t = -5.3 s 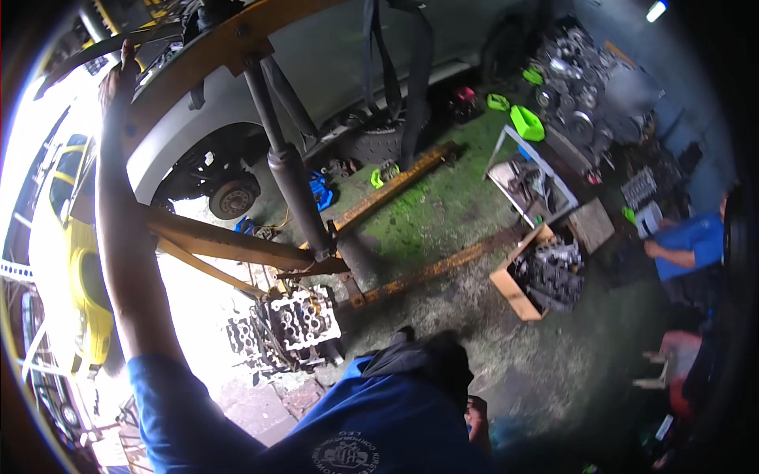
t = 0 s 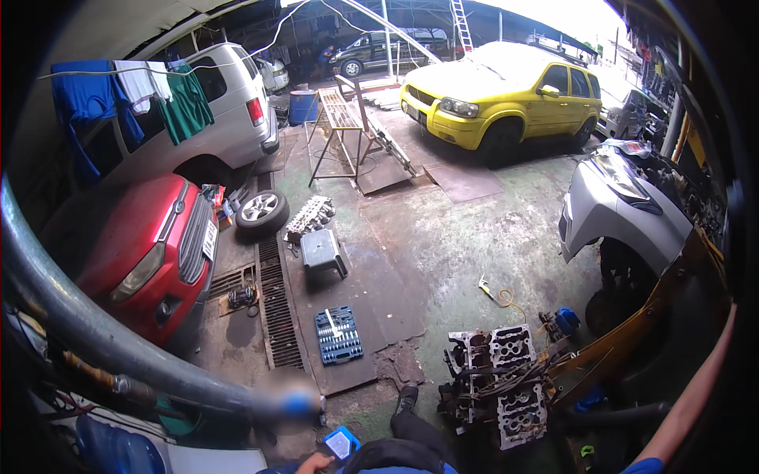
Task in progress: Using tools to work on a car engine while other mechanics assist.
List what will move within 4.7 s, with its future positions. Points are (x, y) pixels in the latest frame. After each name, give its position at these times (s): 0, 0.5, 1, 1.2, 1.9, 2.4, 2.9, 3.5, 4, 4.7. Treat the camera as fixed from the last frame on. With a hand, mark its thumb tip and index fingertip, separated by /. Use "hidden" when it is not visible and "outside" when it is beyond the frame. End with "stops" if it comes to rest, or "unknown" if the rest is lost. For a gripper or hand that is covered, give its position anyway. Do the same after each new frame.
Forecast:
left hand: (331, 447)/(326, 456) (352, 301)/(353, 308) (349, 264)/(344, 274) (379, 204)/(384, 218) (408, 106)/(403, 115) (406, 181)/(406, 186) (423, 108)/(422, 112) (391, 116)/(387, 118) (384, 113)/(384, 116) (374, 101)/(374, 105)

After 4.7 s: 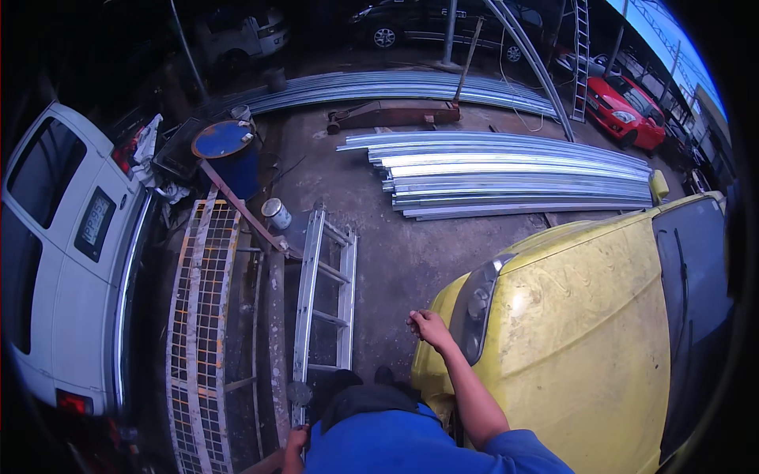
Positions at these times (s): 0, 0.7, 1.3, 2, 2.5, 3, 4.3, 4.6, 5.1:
left hand: (309, 420)/(309, 424) (315, 261)/(318, 268) (307, 181)/(310, 186) (287, 109)/(289, 113) (269, 95)/(272, 98) (279, 80)/(278, 83) (313, 39)/(314, 41) (322, 37)/(323, 39) (329, 42)/(329, 45)
right hand: (411, 312)/(409, 325) (422, 219)/(425, 226) (394, 154)/(394, 160) (333, 97)/(334, 101) (330, 103)/(332, 106) (326, 64)/(325, 67) (334, 55)/(336, 57) (353, 43)/(354, 44) (363, 22)/(363, 24)

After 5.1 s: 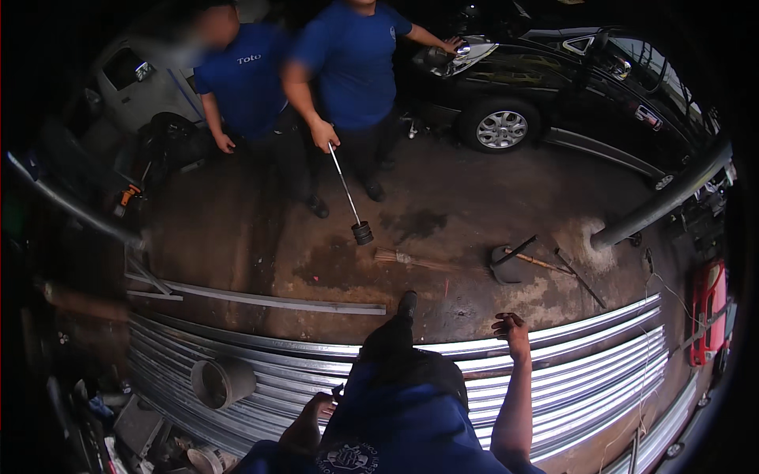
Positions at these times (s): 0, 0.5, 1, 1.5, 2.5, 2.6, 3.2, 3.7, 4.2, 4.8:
slide hammer puller with black weight: (347, 192) (375, 198) (425, 145) (443, 108) (449, 108) (447, 108) (446, 106) (449, 109) (458, 113) (509, 118)
left hand: (341, 390)/(341, 396) (371, 155)/(378, 166) (436, 104)/(437, 115) (459, 71)/(462, 81) (459, 71)/(473, 79) (456, 72)/(473, 79) (455, 68)/(474, 76) (455, 67)/(475, 78) (465, 68)/(482, 81) (519, 81)/(524, 84)
right hand: (506, 311)/(497, 313) (504, 224)/(497, 230) (492, 134)/(481, 145) (499, 106)/(492, 113) (503, 111)/(496, 120) (504, 112)/(497, 121) (510, 108)/(502, 116) (511, 109)/(502, 116) (525, 114)/(515, 118) (565, 114)/(561, 117)

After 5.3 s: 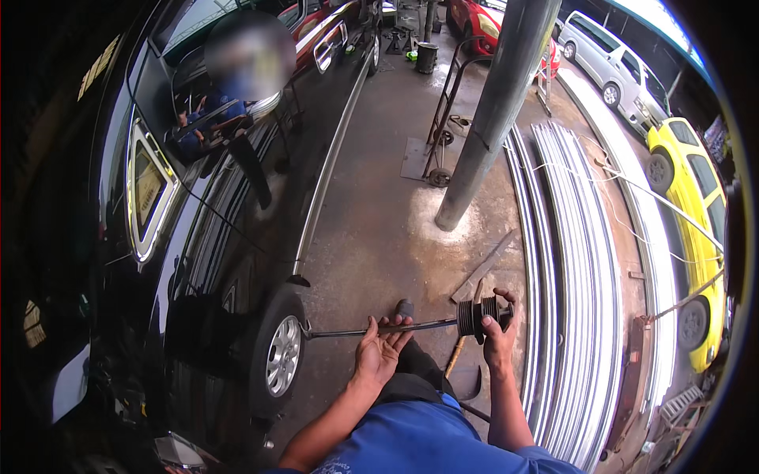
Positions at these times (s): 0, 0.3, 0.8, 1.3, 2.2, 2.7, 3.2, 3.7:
slide hammer puller with black weight: (403, 328) (432, 222) (405, 105) (408, 44) (439, 21) (462, 24) (478, 16) (480, 7)
left hand: (370, 317)/(386, 319) (402, 220)/(412, 221) (387, 122)/(393, 120) (400, 57)/(395, 62) (434, 20)/(433, 20) (458, 23)/(456, 25) (471, 19)/(470, 20) (463, 13)/(460, 16)
right hand: (483, 318)/(496, 291) (475, 211)/(487, 202) (414, 88)/(430, 69) (410, 30)/(420, 24) (459, 18)/(463, 24) (478, 25)/(477, 27) (491, 11)/(490, 13) (491, 3)/(491, 4)

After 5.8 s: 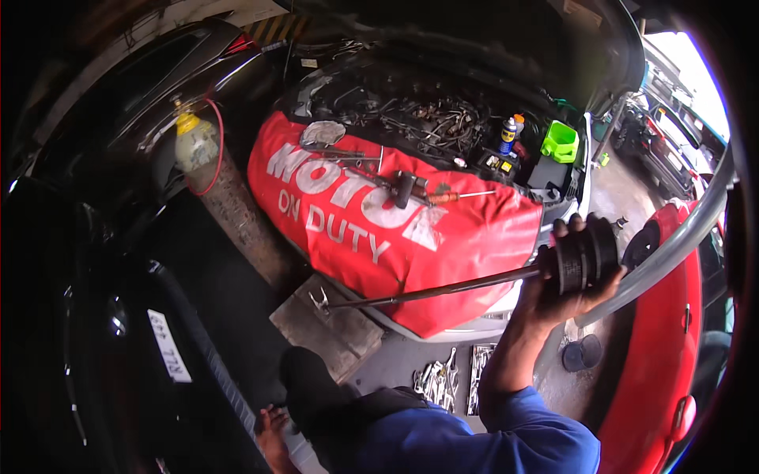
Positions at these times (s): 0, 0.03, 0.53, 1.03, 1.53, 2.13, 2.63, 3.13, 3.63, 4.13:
slide hammer puller with black weight: (474, 283) (470, 270) (408, 98) (445, 88) (464, 82) (449, 55) (435, 48) (433, 47) (431, 49) (427, 53)
left hand: (263, 416)/(272, 408) (256, 405)/(264, 397) (263, 192)/(270, 200) (379, 117)/(380, 121) (414, 110)/(411, 104) stops
right hand: (618, 280)/(591, 220) (620, 265)/(592, 201) (454, 43)/(457, 40) (475, 23)/(477, 17) (488, 46)/(490, 42) (463, 34)/(462, 29) (445, 21)/(445, 27) (438, 21)/(445, 26) (433, 22)/(440, 27) (423, 27)/(431, 30)

